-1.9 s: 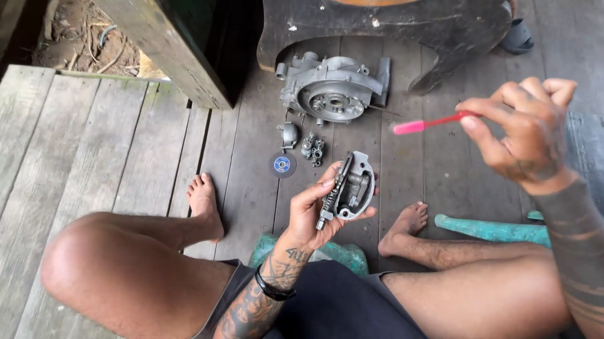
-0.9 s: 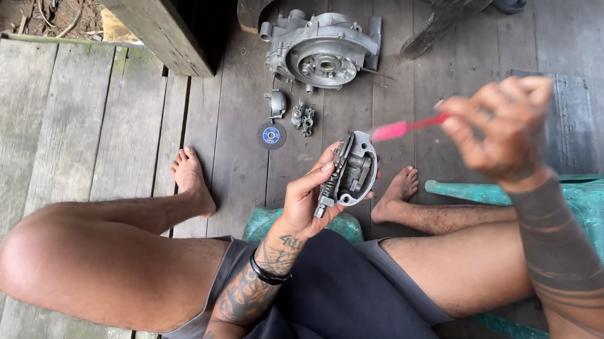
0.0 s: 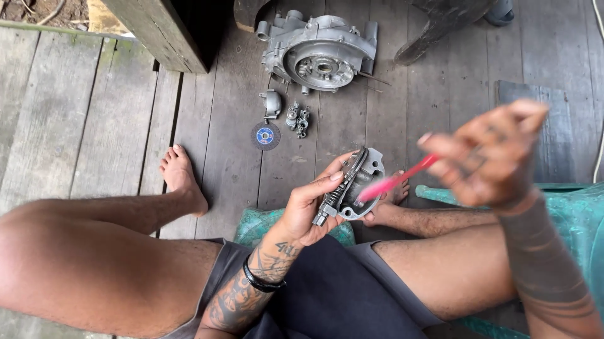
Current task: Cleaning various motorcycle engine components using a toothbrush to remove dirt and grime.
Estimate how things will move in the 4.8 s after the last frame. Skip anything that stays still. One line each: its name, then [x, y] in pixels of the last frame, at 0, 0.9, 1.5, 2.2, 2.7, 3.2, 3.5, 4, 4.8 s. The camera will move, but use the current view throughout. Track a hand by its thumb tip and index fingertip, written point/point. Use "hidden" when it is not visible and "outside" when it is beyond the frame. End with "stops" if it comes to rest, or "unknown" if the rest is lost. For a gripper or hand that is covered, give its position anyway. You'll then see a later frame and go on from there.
metal gear selector housing with spring: [356, 185] [357, 196] [358, 212] [371, 234] [371, 237] [370, 214] [356, 205] [345, 191] [349, 191]
red and pink toothbrush: [406, 176] [434, 132] [414, 194] [469, 217] [456, 231] [453, 171] [399, 182] [426, 139] [427, 146]
left hand: [338, 179]/[363, 154] [338, 189]/[368, 162] [335, 211]/[381, 175] [342, 246]/[392, 199] [343, 249]/[395, 201] [354, 221]/[388, 178] [346, 208]/[372, 168] [333, 189]/[352, 156] [337, 186]/[358, 158]
right hand: [435, 158]/[421, 136] [456, 117]/[453, 107] [446, 176]/[428, 157] [494, 208]/[483, 164] [473, 220]/[464, 178] [487, 153]/[483, 128] [425, 165]/[417, 151] [446, 131]/[444, 120] [451, 137]/[450, 123]

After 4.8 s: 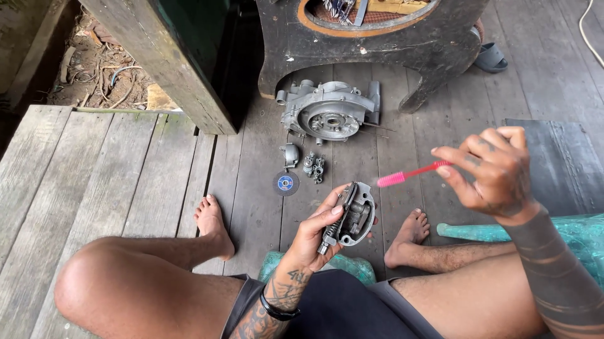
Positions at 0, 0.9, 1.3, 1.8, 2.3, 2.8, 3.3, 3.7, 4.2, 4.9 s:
red and pink toothbrush: [417, 172] [396, 206] [396, 210] [382, 228] [406, 180] [424, 170] [385, 218] [384, 220] [376, 231] [384, 218]
right hand: [437, 163]/[435, 152] [421, 191]/[416, 175] [422, 193]/[414, 176] [401, 214]/[393, 196] [424, 170]/[424, 156] [448, 161]/[440, 152] [407, 203]/[399, 187] [404, 204]/[400, 188] [395, 216]/[389, 198] [407, 203]/[401, 187]

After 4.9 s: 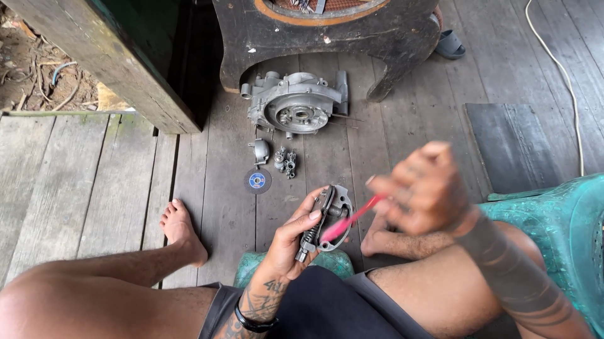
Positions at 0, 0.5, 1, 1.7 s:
red and pink toothbrush: [359, 214] [354, 215] [381, 167] [353, 231]
right hand: [379, 197]/[372, 181] [374, 196]/[366, 183] [400, 156]/[398, 144] [367, 223]/[363, 195]

